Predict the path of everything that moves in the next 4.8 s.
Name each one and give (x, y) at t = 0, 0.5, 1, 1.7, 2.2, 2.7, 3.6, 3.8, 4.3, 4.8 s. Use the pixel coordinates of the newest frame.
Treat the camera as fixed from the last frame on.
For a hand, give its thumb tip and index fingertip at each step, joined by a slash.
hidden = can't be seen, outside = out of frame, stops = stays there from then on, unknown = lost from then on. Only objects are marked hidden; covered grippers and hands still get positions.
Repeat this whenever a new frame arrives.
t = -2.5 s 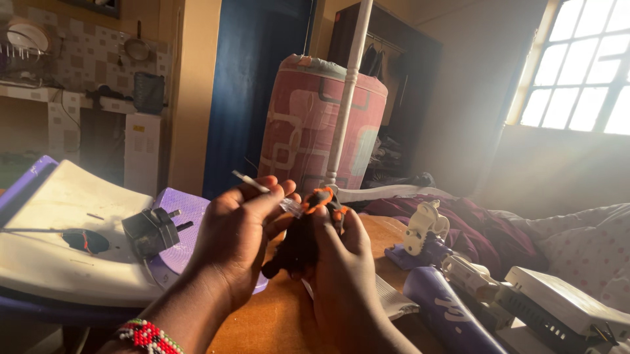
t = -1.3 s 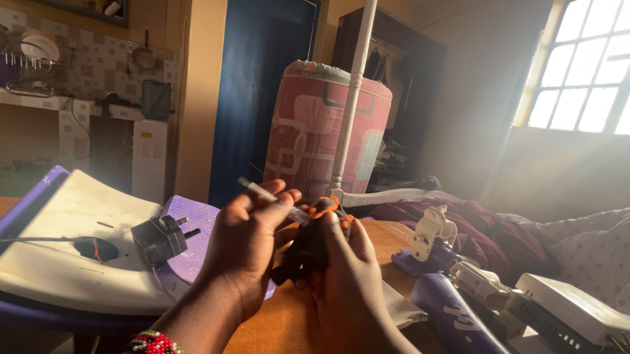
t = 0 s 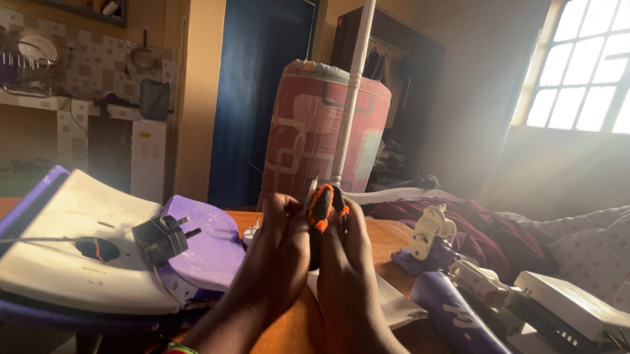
black cloth with orange trim: (323, 214) (377, 199) (463, 178) outside (581, 288) (470, 278) outside outside outside (290, 198)
clear-handled screwdriver: (312, 193) (356, 239) (438, 268) outside outside hidden hidden hidden hidden hidden
left hand: (304, 212)/(303, 214) (360, 252)/(357, 224) (425, 276)/(422, 264) (385, 353)/(387, 347) outside outside outside outside outside (155, 57)/(208, 102)
right hand: (331, 216)/(319, 202) (390, 186)/(374, 196) (465, 177)/(458, 185) outside outside/(562, 261) (521, 265)/(464, 244) unknown

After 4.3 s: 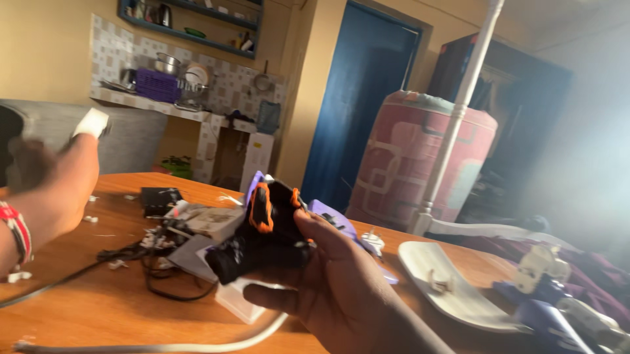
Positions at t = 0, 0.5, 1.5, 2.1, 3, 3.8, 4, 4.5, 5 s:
black cloth with orange trim: (264, 238) (447, 209) (380, 206) (409, 223) (424, 201) (418, 216) (433, 224) (426, 223) (422, 211)
flat white rectangular device: (89, 130) (411, 193) (376, 184) (398, 201) (419, 198) (417, 204) (426, 224) (419, 221) (411, 218)
left hand: (124, 140)/(101, 148) (401, 151)/(398, 159) (348, 175)/(385, 193) (378, 189)/(394, 195) (396, 188)/(419, 194) (397, 179)/(409, 179) (410, 192)/(437, 208) (402, 188)/(424, 208) (401, 192)/(422, 209)
right hand: (307, 215)/(270, 215) (450, 203)/(462, 175) (380, 223)/(376, 202) (398, 225)/(407, 201) (419, 212)/(417, 190) (421, 219)/(428, 202) (435, 226)/(442, 207) (412, 226)/(417, 208) (410, 231)/(411, 214)

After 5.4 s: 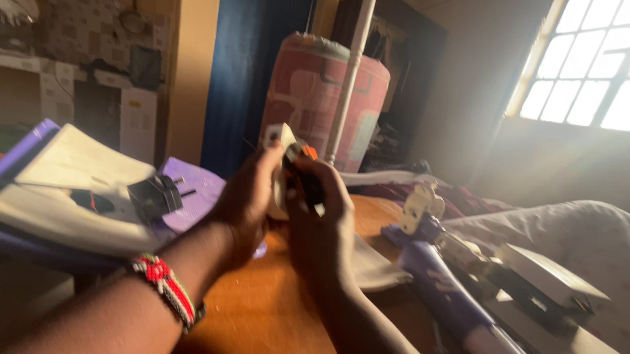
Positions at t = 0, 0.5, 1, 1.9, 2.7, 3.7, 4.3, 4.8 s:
black cloth with orange trim: (301, 172) (309, 175) (322, 168) (266, 158) (294, 170) (307, 182) (300, 181) (300, 178)
flat white rectangular device: (279, 165) (282, 178) (299, 173) (250, 130) (275, 160) (277, 179) (274, 194) (273, 198)
left hand: (274, 141)/(304, 154) (280, 152)/(304, 170) (302, 154)/(313, 172) (259, 138)/(281, 150) (276, 147)/(299, 162) (285, 153)/(303, 169) (284, 156)/(276, 166) (285, 177)/(280, 182)
right hand: (291, 191)/(296, 166) (293, 193)/(296, 163) (304, 188)/(311, 153) (274, 185)/(275, 152) (284, 185)/(286, 156) (298, 180)/(296, 159) (298, 184)/(292, 164) (304, 183)/(298, 167)

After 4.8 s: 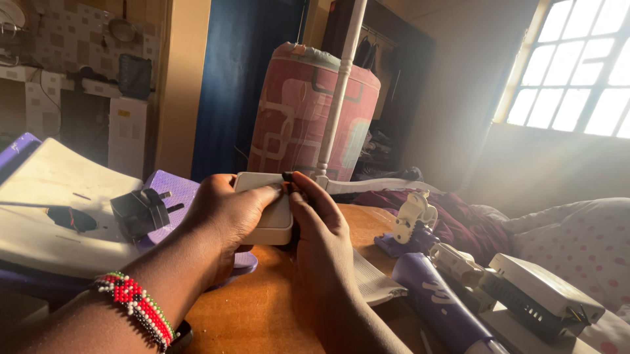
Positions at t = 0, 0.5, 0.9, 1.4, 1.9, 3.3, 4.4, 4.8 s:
black cloth with orange trim: (291, 187) (288, 214) (326, 202) (289, 198) (274, 202) (270, 168) (285, 167) (275, 153)
flat white rectangular device: (264, 207) (261, 192) (266, 195) (263, 186) (253, 183) (257, 138) (264, 146) (255, 155)
left hand: (276, 186)/(271, 191) (266, 177)/(258, 188) (268, 174)/(260, 176) (268, 150)/(287, 175) (259, 150)/(273, 174) (246, 131)/(272, 148) (249, 135)/(282, 145) (243, 144)/(272, 146)
right hand: (296, 193)/(289, 176) (283, 204)/(283, 188) (312, 195)/(316, 178) (280, 209)/(288, 170) (269, 217)/(272, 178) (276, 216)/(271, 164) (265, 191)/(278, 151) (283, 188)/(276, 155)

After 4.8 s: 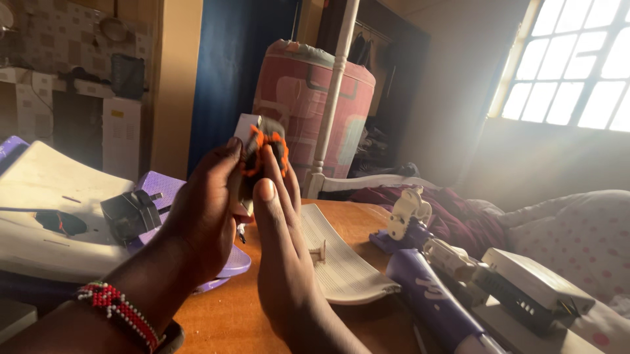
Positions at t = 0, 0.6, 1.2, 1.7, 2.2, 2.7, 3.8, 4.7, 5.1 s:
black cloth with orange trim: (264, 155) (252, 144) (254, 153) (270, 173) (273, 170) (250, 152) (292, 219) (253, 169) (251, 169)
flat white rectangular device: (244, 157) (235, 155) (234, 153) (245, 163) (250, 164) hidden (246, 176) (231, 146) (236, 154)
left hand: (231, 146)/(262, 148) (233, 157)/(254, 147) (220, 138)/(257, 147) (228, 155)/(264, 160) (240, 155)/(273, 158) (242, 166)/(265, 156) (241, 151)/(253, 158) (238, 140)/(274, 159) (246, 146)/(279, 164)
right hand: (271, 191)/(265, 157) (263, 183)/(256, 144) (259, 192)/(256, 156) (258, 192)/(262, 162) (263, 194)/(267, 161) (256, 195)/(256, 157) (279, 208)/(292, 203) (258, 196)/(259, 160) (267, 193)/(263, 156)

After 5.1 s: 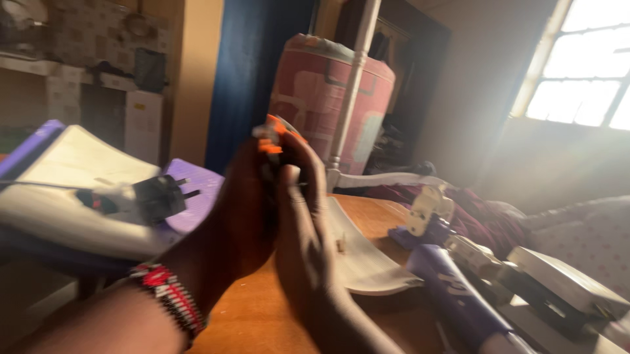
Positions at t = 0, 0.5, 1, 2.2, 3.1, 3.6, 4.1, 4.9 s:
black cloth with orange trim: (277, 148) (249, 144) (300, 156) outside (461, 324) outside outside outside
flat white rectangular device: (261, 133) (243, 114) (239, 127) outside hidden hidden hidden hidden
left hand: (271, 125)/(304, 145) (207, 119)/(267, 142) (264, 151)/(294, 157) outside (186, 200)/(178, 199) outside outside outside
right hand: (293, 173)/(289, 136) (275, 185)/(264, 157) (303, 204)/(307, 160) outside (527, 246)/(392, 225) outside outside (32, 109)/outside

